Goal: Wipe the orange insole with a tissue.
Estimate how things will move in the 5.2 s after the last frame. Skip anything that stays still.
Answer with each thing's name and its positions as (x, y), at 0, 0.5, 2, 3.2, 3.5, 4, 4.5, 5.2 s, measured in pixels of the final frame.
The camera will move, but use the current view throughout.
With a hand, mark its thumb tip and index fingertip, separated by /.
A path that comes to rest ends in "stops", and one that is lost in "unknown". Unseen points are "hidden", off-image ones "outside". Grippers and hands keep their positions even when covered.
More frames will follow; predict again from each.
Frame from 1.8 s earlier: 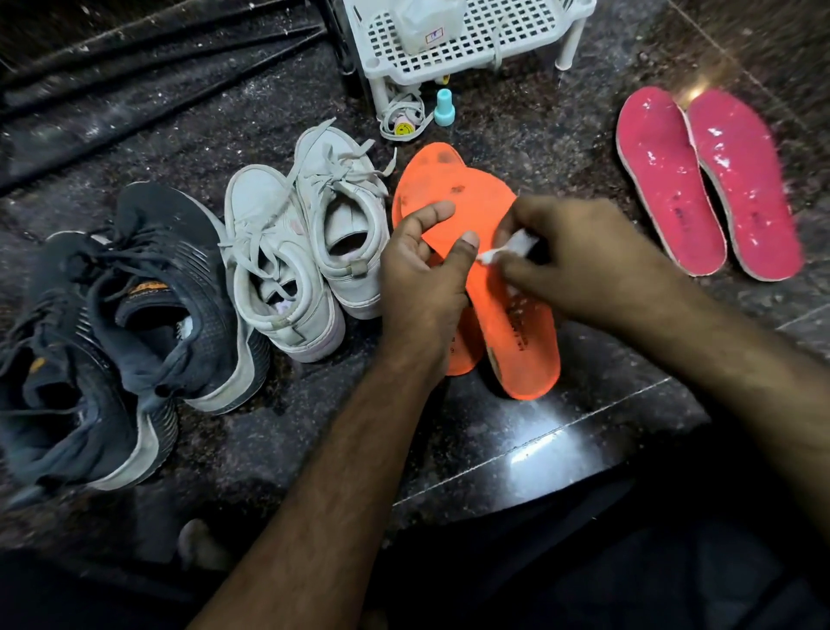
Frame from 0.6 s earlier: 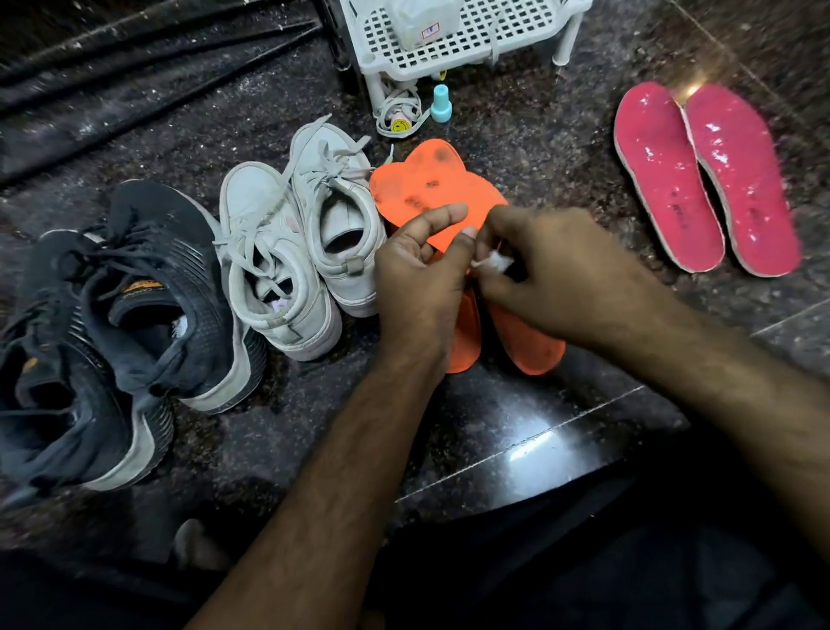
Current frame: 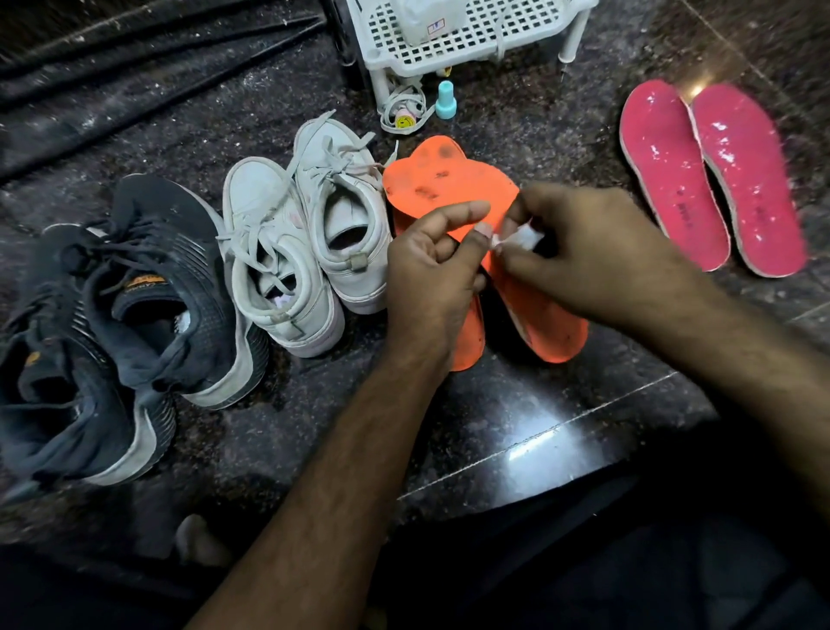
orange insole: (499, 240) (508, 239) (502, 217) (498, 212) (502, 215) (494, 199) (505, 183) (499, 166)
white tissue: (516, 239) (550, 216) (497, 276) (522, 252) (553, 224) (515, 269) (551, 239) (559, 239)
left hand: (484, 232)/(482, 215) (485, 232)/(483, 211) (484, 247)/(482, 214) (509, 236)/(501, 209) (507, 235)/(504, 212) (500, 241)/(489, 201) (508, 246)/(521, 213) (519, 228)/(513, 185)
right hand: (499, 244)/(506, 237) (526, 225)/(538, 218) (481, 283)/(482, 264) (507, 257)/(517, 247) (530, 232)/(548, 222) (498, 271)/(502, 256) (528, 251)/(533, 237) (529, 245)/(542, 227)

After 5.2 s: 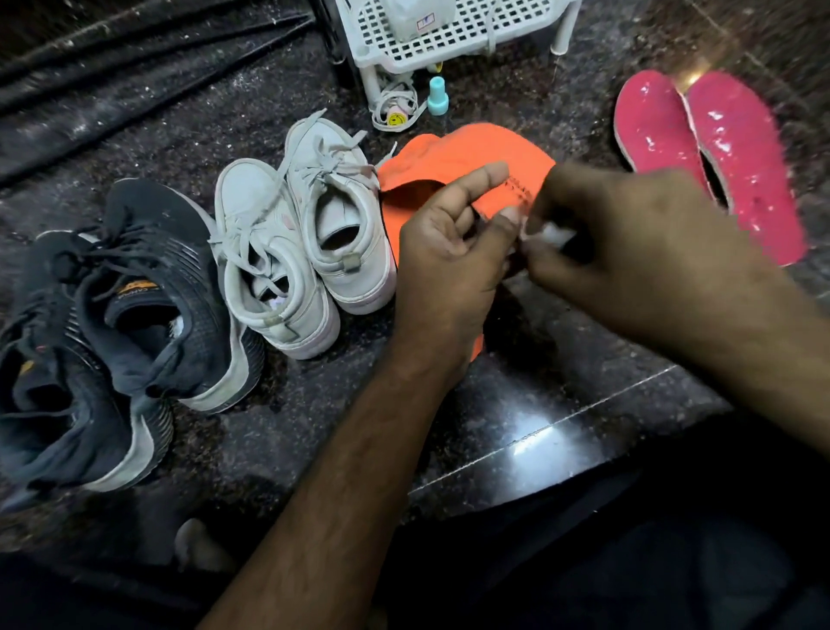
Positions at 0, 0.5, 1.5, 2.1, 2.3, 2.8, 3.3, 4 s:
orange insole: (490, 162) (507, 142) (491, 160) (493, 160) (503, 175) (522, 190) (539, 206) (521, 206)
white tissue: (551, 235) (629, 166) (566, 221) (608, 186) (577, 214) (573, 215) (608, 178) (592, 189)
left hand: (512, 224)/(505, 181) (550, 252)/(505, 162) (508, 224)/(499, 174) (516, 226)/(513, 177) (539, 231)/(540, 182) (533, 275)/(515, 188) (545, 286)/(531, 198) (506, 223)/(518, 200)
right hand: (521, 242)/(534, 223) (605, 177)/(616, 160) (541, 232)/(545, 215) (582, 198)/(593, 175) (555, 221)/(563, 203) (553, 226)/(562, 217) (579, 191)/(605, 181) (561, 202)/(575, 196)

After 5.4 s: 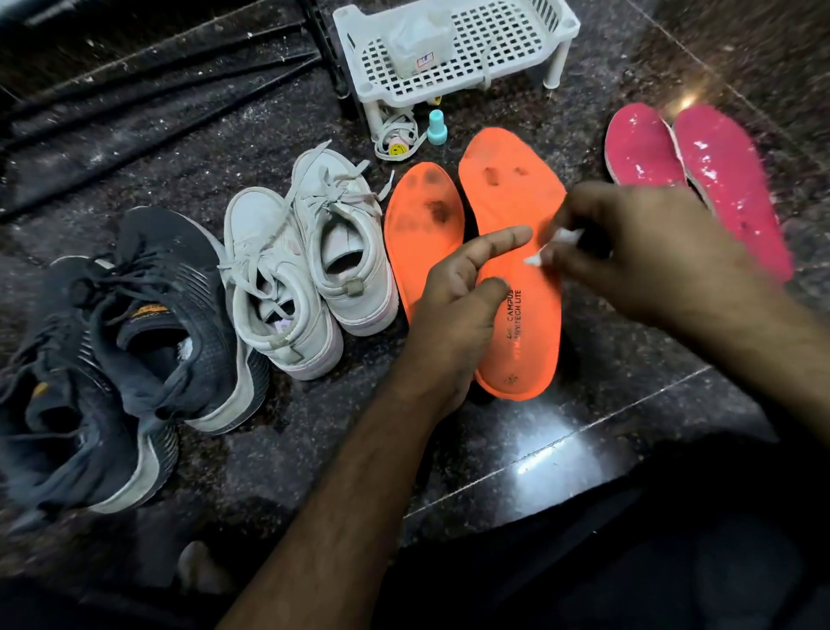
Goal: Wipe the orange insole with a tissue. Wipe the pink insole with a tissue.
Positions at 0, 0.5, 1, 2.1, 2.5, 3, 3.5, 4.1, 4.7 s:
orange insole: (519, 260) (505, 253) (498, 246) (497, 256) (553, 294) (536, 269) (530, 262) stops
white tissue: (558, 242) (537, 311) (516, 270) (570, 231) (599, 242) hidden hidden hidden hidden
pink insole: (645, 153) (645, 153) (645, 153) (645, 153) (645, 153) (645, 153) (645, 153) (680, 157) (654, 218)
left hand: (503, 292)/(523, 235) (490, 282)/(498, 230) (489, 274)/(484, 222) (486, 304)/(464, 204) (531, 355)/(527, 251) (505, 309)/(496, 243) (517, 296)/(502, 247) (559, 273)/(548, 219) (549, 274)/(543, 225)
right hand: (544, 251)/(549, 243) (520, 324)/(516, 310) (507, 280)/(511, 281) (553, 242)/(582, 258) (588, 238)/(604, 266) (562, 221)/(588, 243) (570, 211)/(576, 211) (632, 214)/(623, 197) (634, 194)/(649, 183)

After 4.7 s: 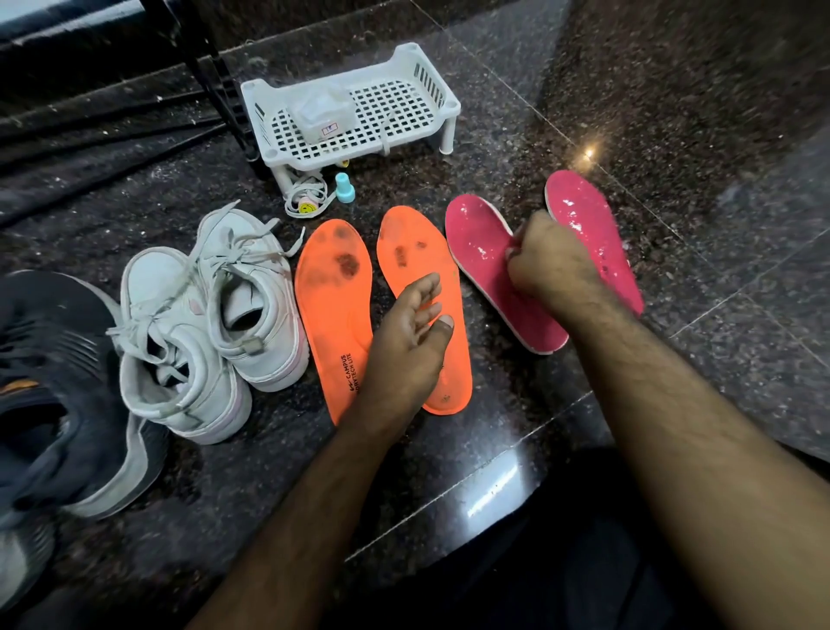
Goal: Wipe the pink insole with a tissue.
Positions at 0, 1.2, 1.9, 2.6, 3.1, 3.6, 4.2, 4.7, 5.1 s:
white tissue: hidden (410, 317) (408, 273) (397, 297) (421, 276) (413, 284) (412, 296) (431, 283) (414, 297)
pink insole: (503, 275) (363, 557) (345, 463) (360, 482) (351, 484) (357, 484) (355, 490) stops
left hand: (444, 320)/(436, 276) (338, 369)/(394, 367) (337, 323)/(429, 353) (351, 328)/(434, 351) (350, 330)/(436, 356) (353, 329)/(438, 354) (353, 331)/(438, 362) (355, 330)/(442, 362) (361, 331)/(445, 366)
right hand: (515, 246)/(528, 235) (415, 326)/(374, 290) (401, 286)/(405, 258) (372, 302)/(402, 294) (407, 284)/(421, 286) (405, 295)/(406, 290) (415, 308)/(403, 296) (424, 294)/(423, 284) (402, 312)/(404, 297)

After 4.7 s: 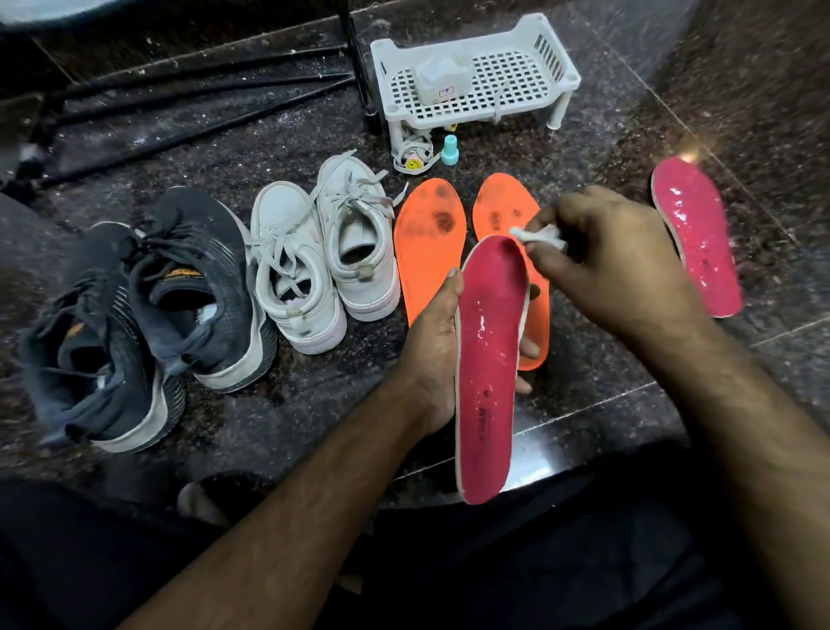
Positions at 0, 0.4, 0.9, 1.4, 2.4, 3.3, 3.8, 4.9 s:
white tissue: (541, 236) (526, 245) (526, 253) (538, 259) (557, 237) (496, 326) (494, 339) (482, 340)
pink insole: (489, 366) (490, 368) (491, 369) (496, 370) (498, 373) (494, 372) (497, 381) (479, 381)
left hand: (463, 269)/(540, 310) (468, 271)/(541, 315) (477, 272)/(551, 321) (483, 273)/(554, 324) (480, 277)/(554, 329) (475, 268)/(542, 295) (478, 266)/(547, 305) (465, 263)/(539, 317)
right hand: (532, 246)/(533, 237) (512, 257)/(516, 244) (524, 265)/(523, 245) (524, 272)/(535, 265) (548, 246)/(552, 232) (482, 323)/(492, 317) (481, 341)/(490, 334) (486, 356)/(480, 344)

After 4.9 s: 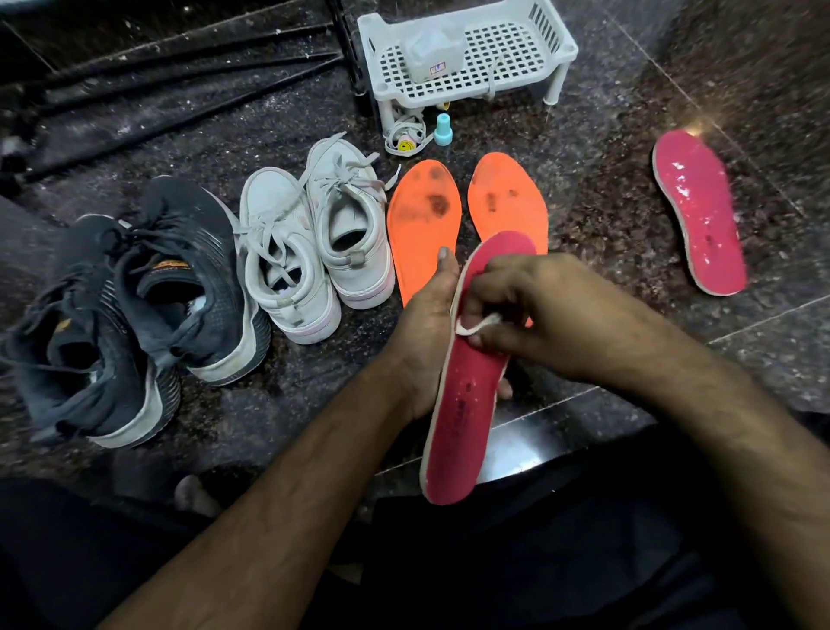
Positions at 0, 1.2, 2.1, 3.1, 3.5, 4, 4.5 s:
white tissue: (477, 325) (504, 282) (497, 305) (497, 289) (497, 283) (498, 283) (478, 309)
pink insole: (475, 366) (488, 354) (474, 342) (494, 352) (487, 338) (475, 327) (479, 327)
left hand: (458, 245)/(535, 299) (468, 252)/(535, 296) (441, 241)/(514, 284) (458, 253)/(500, 266) (452, 249)/(512, 271) (433, 243)/(508, 271) (434, 239)/(501, 267)
right hand: (481, 340)/(475, 328) (501, 274)/(499, 275) (495, 287)/(494, 300) (470, 302)/(469, 304) (492, 266)/(483, 260) (493, 265)/(486, 261) (472, 305)/(465, 292)

